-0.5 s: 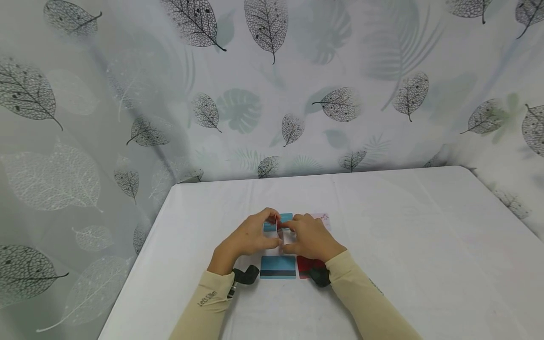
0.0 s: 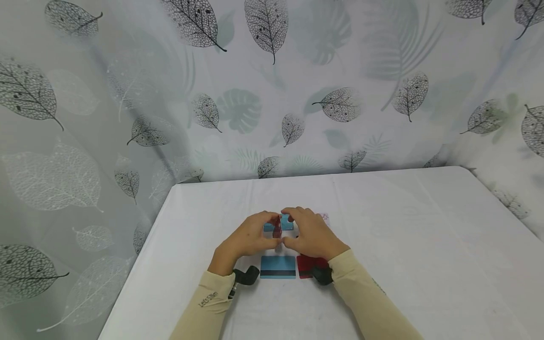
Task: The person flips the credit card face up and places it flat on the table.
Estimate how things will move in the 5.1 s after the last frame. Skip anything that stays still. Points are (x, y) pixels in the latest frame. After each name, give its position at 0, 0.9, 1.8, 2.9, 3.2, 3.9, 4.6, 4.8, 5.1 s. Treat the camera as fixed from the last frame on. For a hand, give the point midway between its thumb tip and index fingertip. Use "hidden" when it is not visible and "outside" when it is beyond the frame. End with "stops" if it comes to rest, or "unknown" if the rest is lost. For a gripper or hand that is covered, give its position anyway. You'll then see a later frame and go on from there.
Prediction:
red credit card: (277, 229) (279, 232) (280, 235) (279, 240) (289, 237) stops
black VIP card: hidden (302, 240) (302, 240) (302, 240) (302, 240) (302, 240) (313, 243) stops
left hand: (283, 230) (280, 236) (281, 237) (284, 238) (292, 239) (304, 244) stops
right hand: (285, 227) (290, 231) (290, 233) (289, 235) (298, 235) (313, 235) stops

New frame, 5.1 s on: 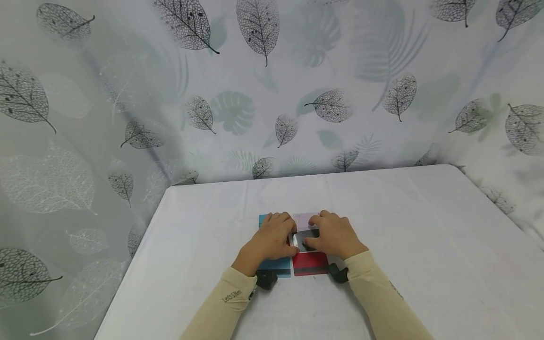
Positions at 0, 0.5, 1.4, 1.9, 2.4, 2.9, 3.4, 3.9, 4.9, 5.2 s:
black VIP card: (307, 241) (307, 240) (304, 234) (302, 234) (301, 231) (300, 227) (298, 225) (295, 227) (297, 227) (299, 230)
left hand: (298, 241) (298, 241) (300, 242) (300, 240) (299, 236) (300, 230) (302, 229) (301, 231) (301, 233) (300, 236)
right hand: (311, 234) (311, 234) (312, 237) (312, 238) (306, 237) (303, 232) (301, 231) (300, 226) (310, 228) (311, 230)

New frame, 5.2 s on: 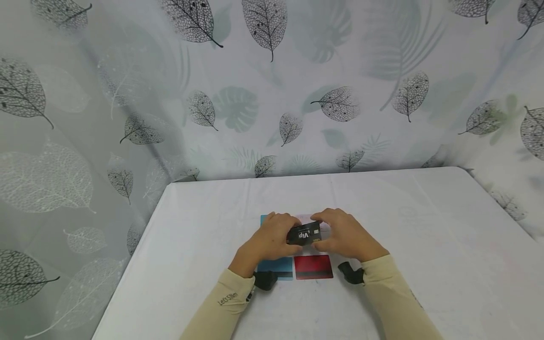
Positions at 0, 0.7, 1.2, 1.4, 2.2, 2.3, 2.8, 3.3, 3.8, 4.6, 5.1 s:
black VIP card: (304, 234) (311, 239) (312, 243) (312, 243) (311, 244) (310, 244) (311, 246) (309, 263) stops
left hand: (304, 238) (305, 240) (306, 243) (306, 243) (306, 243) (305, 243) (305, 239) (288, 245) (278, 267) stops
right hand: (315, 233) (319, 239) (320, 242) (321, 242) (320, 244) (320, 243) (318, 241) (308, 244) (294, 255) (286, 266) (284, 266)

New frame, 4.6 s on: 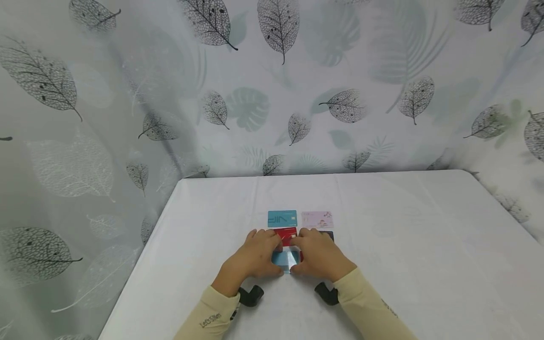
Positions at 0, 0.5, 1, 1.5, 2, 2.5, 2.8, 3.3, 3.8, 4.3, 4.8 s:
blue VIP card: (285, 260) (284, 260) (284, 259) (284, 259) (285, 258) (285, 256) (285, 256) (284, 254) (283, 252) stops
left hand: (283, 263) (283, 263) (283, 262) (283, 263) (284, 261) (283, 258) (282, 258) (282, 256) (282, 254) stops

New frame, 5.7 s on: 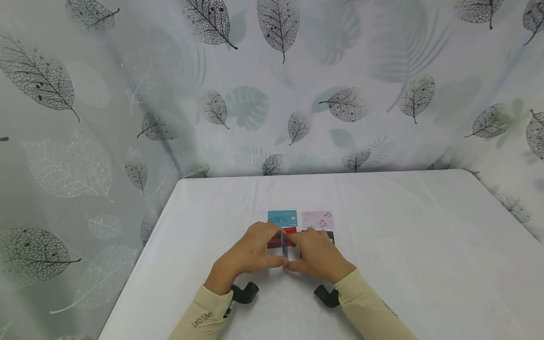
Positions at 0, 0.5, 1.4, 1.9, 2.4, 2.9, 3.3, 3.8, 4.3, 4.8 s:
right hand: (289, 257) (290, 253) (287, 243) (291, 250) (290, 252) (291, 252) (293, 253) (295, 253) stops

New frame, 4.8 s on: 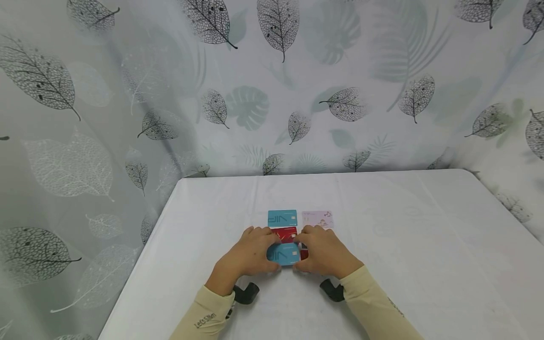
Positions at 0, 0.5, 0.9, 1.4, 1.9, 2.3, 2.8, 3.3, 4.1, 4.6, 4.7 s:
blue VIP card: (284, 254) (284, 255) (284, 255) (284, 256) (284, 256) (284, 257) (297, 258) stops
left hand: (283, 256) (283, 257) (284, 257) (283, 258) (283, 258) (284, 258) (297, 256) (307, 253) (311, 260) stops
right hand: (297, 256) (297, 257) (297, 257) (297, 258) (297, 259) (299, 257) (306, 255) (316, 255) (327, 257) stops

